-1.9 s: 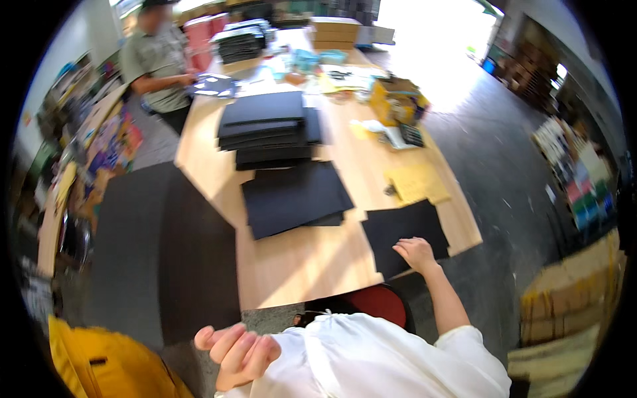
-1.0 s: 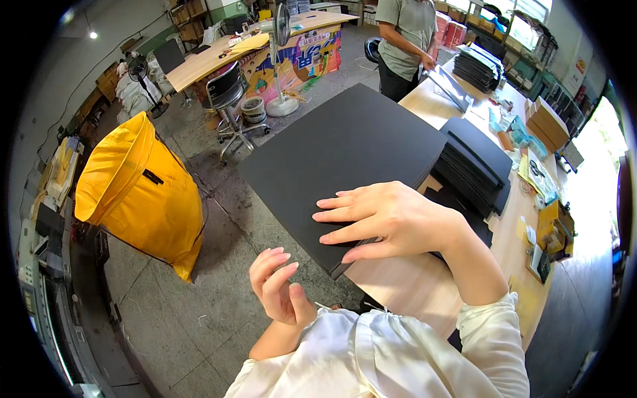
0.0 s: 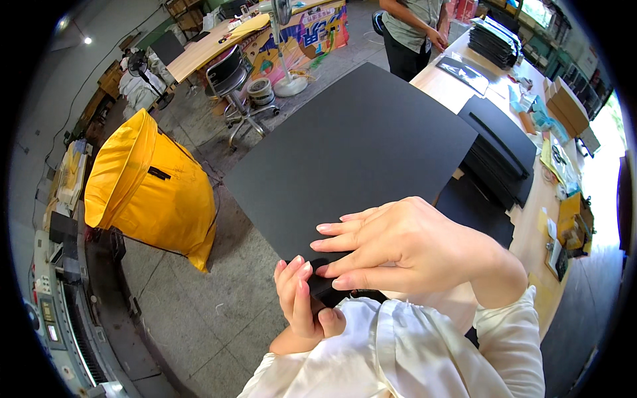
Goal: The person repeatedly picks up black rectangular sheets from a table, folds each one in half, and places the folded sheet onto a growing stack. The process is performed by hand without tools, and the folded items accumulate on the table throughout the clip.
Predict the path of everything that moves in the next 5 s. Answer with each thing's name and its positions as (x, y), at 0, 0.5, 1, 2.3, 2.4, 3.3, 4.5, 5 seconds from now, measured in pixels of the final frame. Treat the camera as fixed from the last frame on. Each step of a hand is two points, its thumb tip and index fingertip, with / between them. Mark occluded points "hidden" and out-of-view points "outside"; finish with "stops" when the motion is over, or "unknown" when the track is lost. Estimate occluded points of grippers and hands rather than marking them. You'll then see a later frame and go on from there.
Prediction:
bunch of black sheets: (350, 159) (350, 160) (423, 154) (512, 340) stops
bunch of black sheets: hidden hidden hidden (353, 158) (353, 158) (350, 161) (379, 147) (506, 309)
left hand: (323, 318)/(297, 273) (323, 321)/(300, 279) (334, 303)/(335, 302) (374, 364)/(377, 369) (349, 362)/(353, 363) (317, 317)/(305, 278) (332, 307)/(328, 306) (489, 312)/(510, 266)
right hand: (349, 282)/(337, 272) (349, 280)/(339, 274) (388, 229)/(358, 207) (478, 282)/(485, 272) (442, 282)/(446, 267) (348, 284)/(341, 274) (389, 234)/(361, 218) (515, 340)/(532, 333)

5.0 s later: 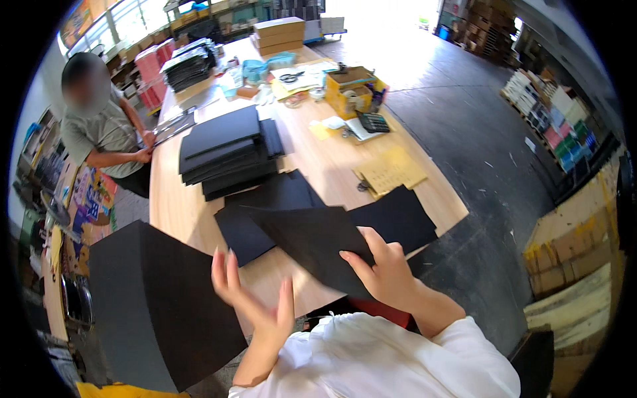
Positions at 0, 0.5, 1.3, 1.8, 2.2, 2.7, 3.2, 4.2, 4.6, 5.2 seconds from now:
bunch of black sheets: (318, 244) (310, 299) (287, 321) (288, 320) (289, 317) (376, 224) (387, 227) (382, 252) (371, 261) (337, 271)
left hand: (285, 279)/(229, 255) (277, 277)/(291, 261) (265, 281)/(276, 277) (271, 274)/(276, 289) (263, 275)/(276, 278) (299, 251)/(295, 239) (357, 270)/(361, 252) (333, 266)/(310, 243) (322, 282)/(314, 266) (304, 287)/(287, 273)
right hand: (341, 259)/(349, 233) (344, 306)/(328, 295) (328, 343)/(302, 319) (326, 345)/(301, 318) (326, 342)/(303, 313) (410, 248)/(402, 228) (379, 278)/(378, 261) (429, 249)/(430, 234) (429, 261)/(433, 248) (375, 267)/(377, 261)

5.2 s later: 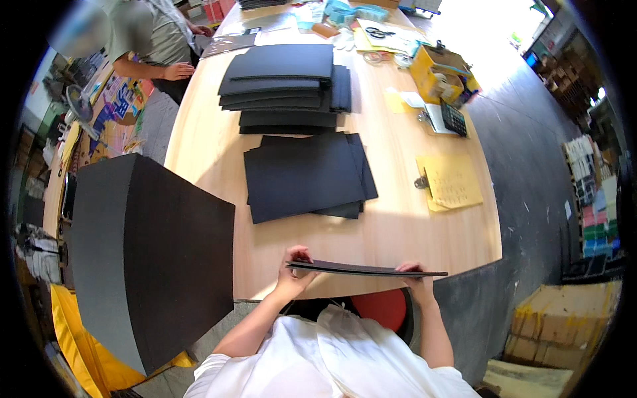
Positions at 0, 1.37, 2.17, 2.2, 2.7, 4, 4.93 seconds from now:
bunch of black sheets: (360, 270) (308, 176) (282, 170) stops
bunch of black sheets: (102, 259) (102, 259) (102, 259) (102, 259) (102, 259) (88, 289) (85, 288)
left hand: (317, 271)/(305, 250) (267, 182)/(249, 163) (193, 366)/(165, 382) (187, 364)/(154, 380) (191, 354)/(140, 363) unknown
right hand: (398, 276)/(403, 271) (349, 190)/(368, 171) (156, 360)/(132, 358) (152, 365)/(130, 364) (145, 365)/(131, 355) (131, 362)/(130, 354) unknown

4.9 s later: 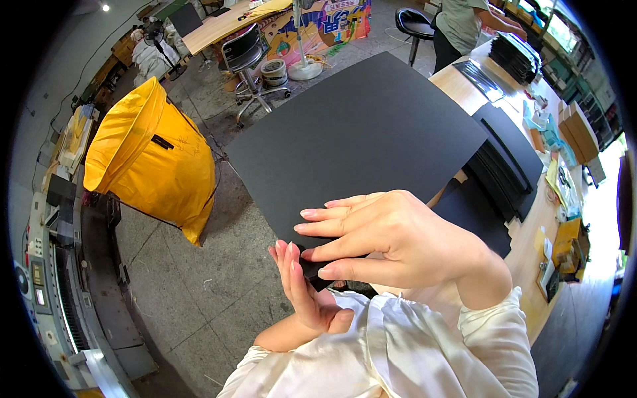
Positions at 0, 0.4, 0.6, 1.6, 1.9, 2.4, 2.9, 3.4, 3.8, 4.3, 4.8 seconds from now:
bunch of black sheets: (353, 147) (370, 144) (412, 149) (478, 337) (495, 358) hidden hidden hidden hidden hidden hidden
left hand: (352, 315)/(288, 260) (302, 276)/(296, 262) (295, 270)/(294, 269) (403, 318)/(410, 320) (344, 350)/(341, 355) (294, 309)/(286, 282) (312, 298)/(297, 248) (308, 298)/(292, 251) (310, 298)/(291, 252) unknown

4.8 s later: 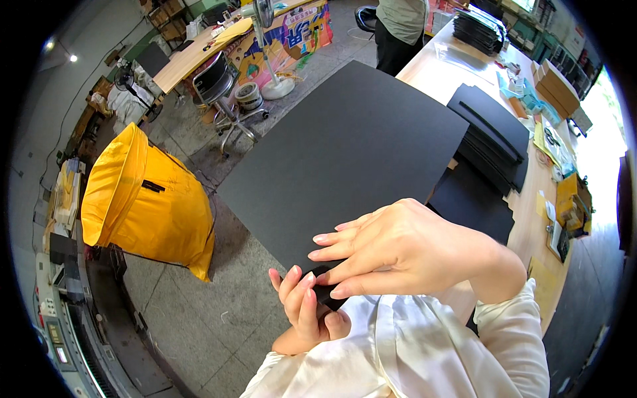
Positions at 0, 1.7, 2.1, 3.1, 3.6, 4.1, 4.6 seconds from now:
bunch of black sheets: (343, 159) (344, 159) (344, 159) (345, 158) (344, 158) (344, 159) (466, 170)
right hand: (347, 292)/(335, 272) (345, 289)/(336, 277) (345, 287)/(337, 280) (345, 289)/(340, 277) (346, 288)/(339, 278) (345, 287)/(337, 279) (365, 243)/(336, 227)

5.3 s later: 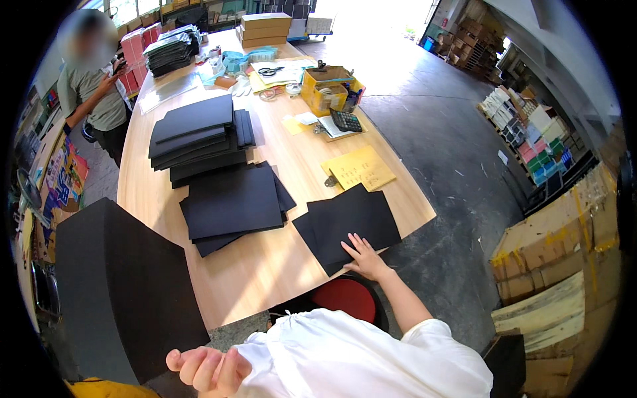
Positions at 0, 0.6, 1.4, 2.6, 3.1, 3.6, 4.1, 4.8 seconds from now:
bunch of black sheets: (353, 226) (357, 210) stops
bunch of black sheets: (88, 294) (88, 294) (93, 298) (90, 296) (90, 297) (92, 294) (91, 291) (277, 221)
left hand: (226, 350)/(227, 350) (162, 396)/(150, 393) (153, 395)/(122, 377) (160, 396)/(124, 382) (165, 388)/(128, 387) (167, 380)/(126, 387) (139, 386)/(126, 381) (241, 347)/(253, 348)
right hand: (348, 260)/(346, 241) (190, 291)/(169, 285) (123, 362)/(120, 360) unknown

